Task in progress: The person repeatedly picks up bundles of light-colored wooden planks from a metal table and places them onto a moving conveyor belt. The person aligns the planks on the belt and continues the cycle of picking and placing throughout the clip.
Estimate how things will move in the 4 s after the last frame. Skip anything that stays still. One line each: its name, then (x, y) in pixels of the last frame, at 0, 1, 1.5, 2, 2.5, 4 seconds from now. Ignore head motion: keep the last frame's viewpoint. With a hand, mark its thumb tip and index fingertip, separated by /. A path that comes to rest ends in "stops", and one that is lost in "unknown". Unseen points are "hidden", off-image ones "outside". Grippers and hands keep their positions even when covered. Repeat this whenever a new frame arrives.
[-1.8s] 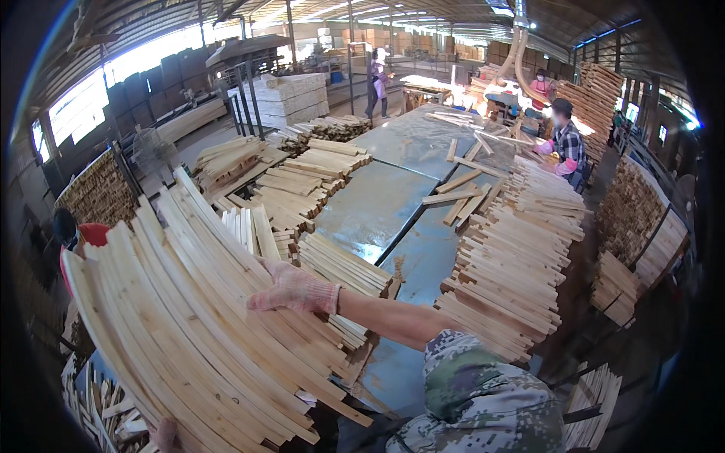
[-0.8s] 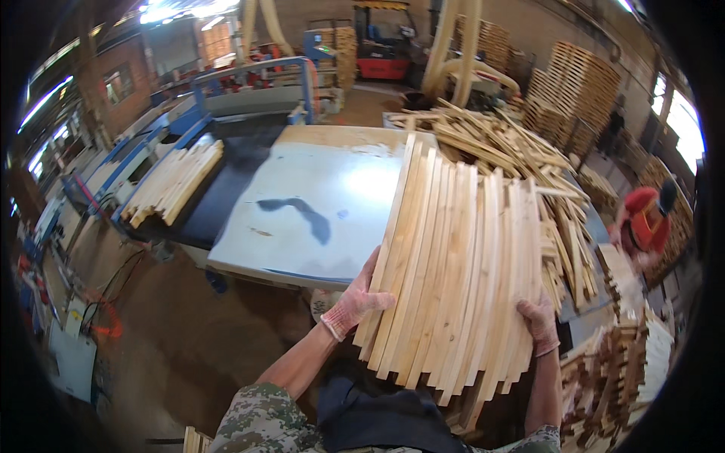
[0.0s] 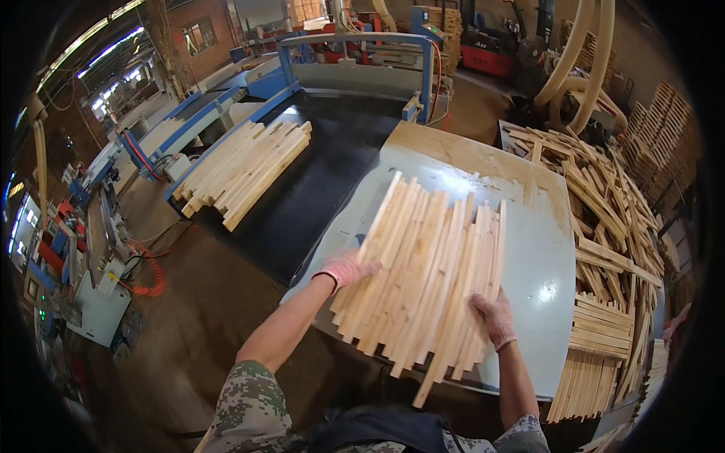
bundle of light wooden planks: (421, 277) (324, 218) (313, 214) (304, 204) stops
small bunch of wooden strips: hidden hidden (345, 214) (350, 218) (351, 208) (349, 243)
left hand: (377, 268)/(365, 249) (283, 208)/(269, 189) (274, 209)/(267, 190) (237, 197)/(232, 180) (191, 169)/(179, 156) (317, 402)/(330, 403)
right hand: (475, 298)/(486, 284) (340, 220)/(376, 212) (352, 218)/(388, 204) (353, 223)/(378, 215) (338, 223)/(365, 209) (317, 419)/(336, 418)

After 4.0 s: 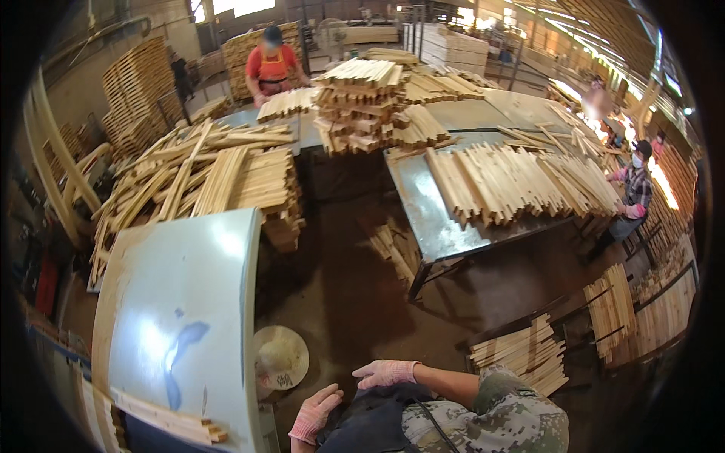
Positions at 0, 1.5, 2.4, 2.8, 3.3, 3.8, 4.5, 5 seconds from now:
bundle of light wooden planks: (470, 183) (470, 183) (463, 177) (468, 169) (459, 171) (458, 168) (444, 177) (399, 176)
left hand: (337, 396)/(337, 387) (367, 244)/(362, 249) (450, 209)/(437, 210) (443, 199)/(434, 197) (432, 188)/(413, 179) (440, 182)/(428, 182) (436, 187)/(417, 190) (394, 202)/(366, 204)
right hand: (360, 386)/(354, 373) (412, 246)/(417, 252) (510, 225)/(519, 226) (500, 222)/(508, 223) (488, 194)/(496, 189) (487, 181)/(492, 186) (484, 184)/(486, 195) (433, 154)/(435, 165)

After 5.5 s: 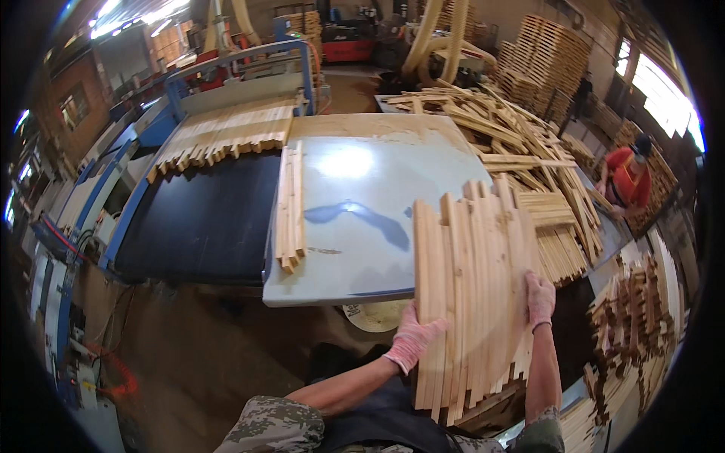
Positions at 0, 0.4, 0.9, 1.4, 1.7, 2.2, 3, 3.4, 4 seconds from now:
bundle of light wooden planks: (473, 294) (408, 253) (394, 228) (366, 211) (359, 209) (362, 208) (362, 210) (361, 209) (367, 209)
small bunch of wooden strips: (290, 206) (290, 206) (292, 205) (306, 203) hidden hidden hidden hidden hidden
left hand: (447, 320)/(427, 301) (375, 241)/(359, 236) (305, 191)/(284, 180) (314, 204)/(288, 197) (317, 198)/(290, 194) (320, 199)/(291, 196) (320, 200)/(292, 194) (323, 200)/(294, 195) (321, 206)/(293, 196)
right hand: (531, 275)/(533, 283) (446, 227)/(467, 220) (430, 196)/(452, 189) (407, 188)/(427, 179) (409, 189)/(428, 173) (413, 186)/(427, 170) (413, 179)/(427, 169) (413, 181)/(429, 171) (422, 179)/(431, 180)

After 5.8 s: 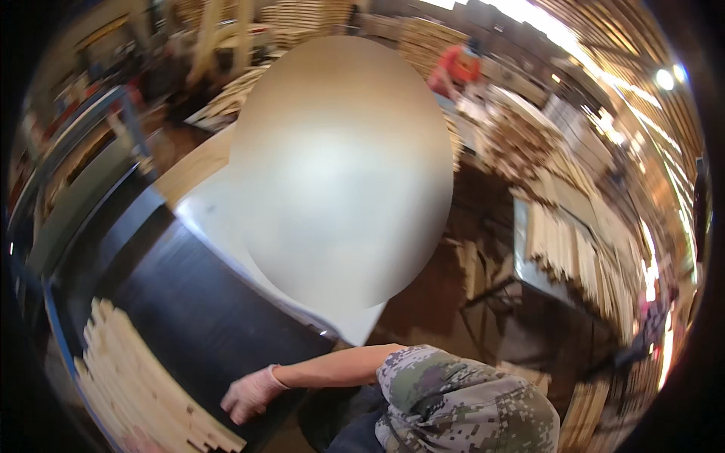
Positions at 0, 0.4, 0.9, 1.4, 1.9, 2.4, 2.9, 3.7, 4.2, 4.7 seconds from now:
bundle of light wooden planks: hidden (532, 114) (532, 114) (532, 114) (532, 114) (533, 119) (515, 130) (526, 128) stops
left hand: (122, 410)/(114, 411) (299, 300)/(296, 289) (469, 279)/(462, 278) (481, 225)/(471, 226) (500, 179)/(494, 182) (521, 127)/(514, 124) (524, 125)/(516, 117) (520, 124)/(515, 119) (511, 112)/(500, 113) (525, 121)/(512, 117)
right hand: (240, 419)/(243, 414) (422, 328)/(403, 327) (493, 315)/(483, 317) (505, 258)/(500, 261) (515, 190)/(510, 193) (558, 118)/(560, 120) (551, 125)/(555, 130) (550, 127)/(553, 136) (553, 131)/(552, 140) (554, 135)/(555, 142)

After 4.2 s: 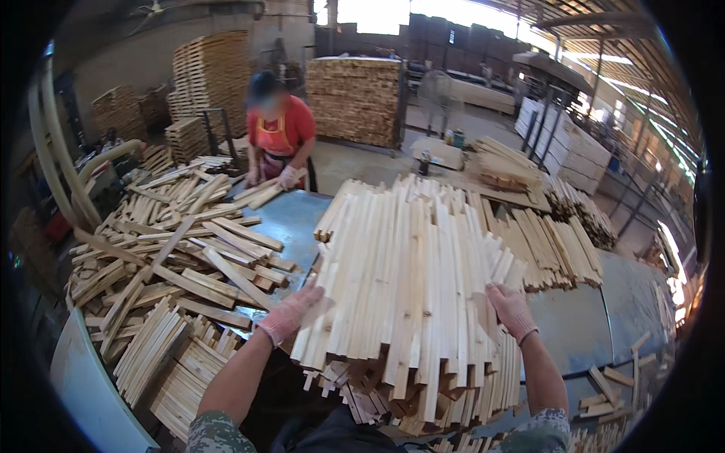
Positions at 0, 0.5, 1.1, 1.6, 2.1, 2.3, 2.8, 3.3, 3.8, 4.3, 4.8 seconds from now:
bundle of light wooden planks: (408, 283) (415, 297) (409, 297) (399, 297) (308, 316) (236, 344) (153, 452) (134, 441) hidden hidden hidden
left hand: (320, 292)/(314, 282) (358, 321)/(338, 295) (362, 315)/(342, 289) (347, 324)/(331, 283) (243, 387)/(210, 335) (182, 430)/(152, 389) unknown
right hand: (491, 288)/(490, 302) (497, 288)/(501, 302) (485, 285)/(493, 298) (483, 299)/(493, 303) (403, 306)/(418, 311) (287, 347)/(297, 345) (138, 445)/(146, 433) (117, 438)/(127, 426) unknown

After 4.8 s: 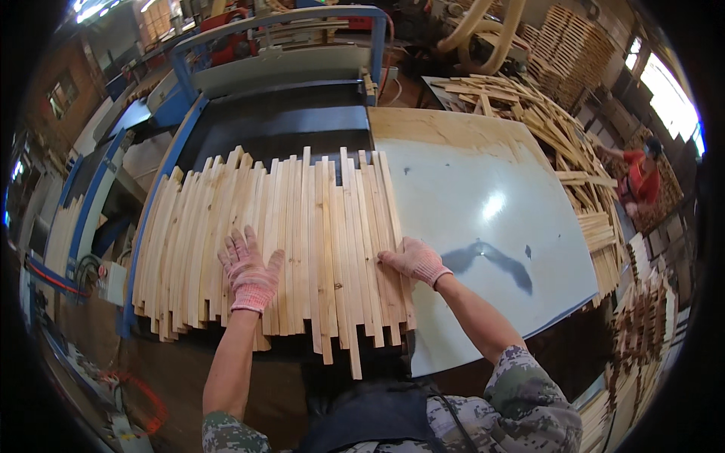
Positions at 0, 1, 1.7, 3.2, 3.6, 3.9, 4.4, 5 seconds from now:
bundle of light wooden planks: (334, 249) (321, 251) (319, 112) (319, 112) (319, 112) hidden hidden hidden
pair of wooden strips: hidden (436, 224) (419, 239) (438, 252) (438, 252) (438, 252) hidden hidden
left hand: (284, 258)/(250, 234) (242, 268)/(213, 245) (121, 283)/(100, 274) (303, 358)/(304, 364) (365, 374)/(361, 379) (403, 383)/(398, 387) (485, 386)/(478, 389) (535, 367)/(530, 370)
right hand: (382, 254)/(402, 254) (397, 249)/(410, 237) (413, 254)/(424, 232) (446, 364)/(479, 352) (418, 445)/(419, 444) outside outside outside

